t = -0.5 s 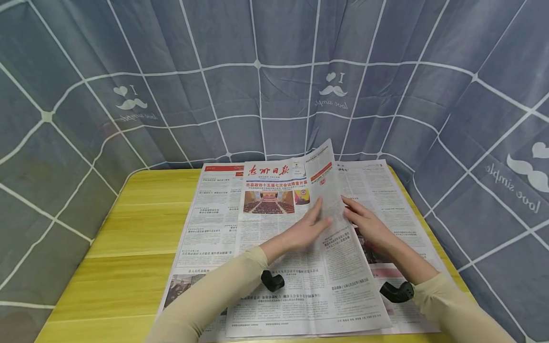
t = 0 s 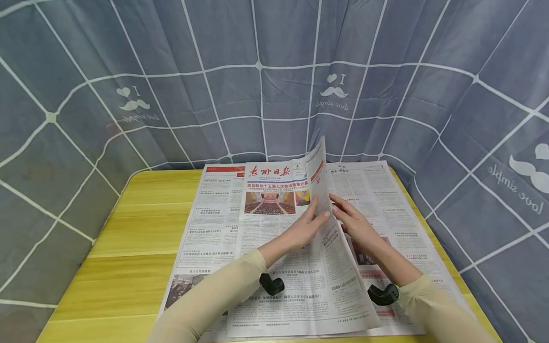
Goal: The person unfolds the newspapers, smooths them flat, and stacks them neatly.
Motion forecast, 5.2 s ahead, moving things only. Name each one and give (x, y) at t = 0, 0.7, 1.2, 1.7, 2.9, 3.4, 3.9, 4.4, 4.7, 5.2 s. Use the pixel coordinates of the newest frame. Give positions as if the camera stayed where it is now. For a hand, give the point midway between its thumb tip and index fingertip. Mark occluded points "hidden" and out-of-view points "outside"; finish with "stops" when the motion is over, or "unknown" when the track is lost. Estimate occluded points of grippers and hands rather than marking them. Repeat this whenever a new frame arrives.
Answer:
newspaper with red masthead and orange back page: (309, 250) (310, 248) (311, 246) (313, 245) (305, 235) (298, 234) (299, 233) (304, 235) stops
left hand: (319, 203) (315, 202) (311, 202) (304, 201) (251, 187) (214, 176) (187, 183) (177, 201) (178, 212) (180, 221)
right hand: (329, 200) (323, 200) (320, 199) (323, 199) (355, 201) (380, 191) (411, 188) (422, 192) (418, 198) (415, 209)

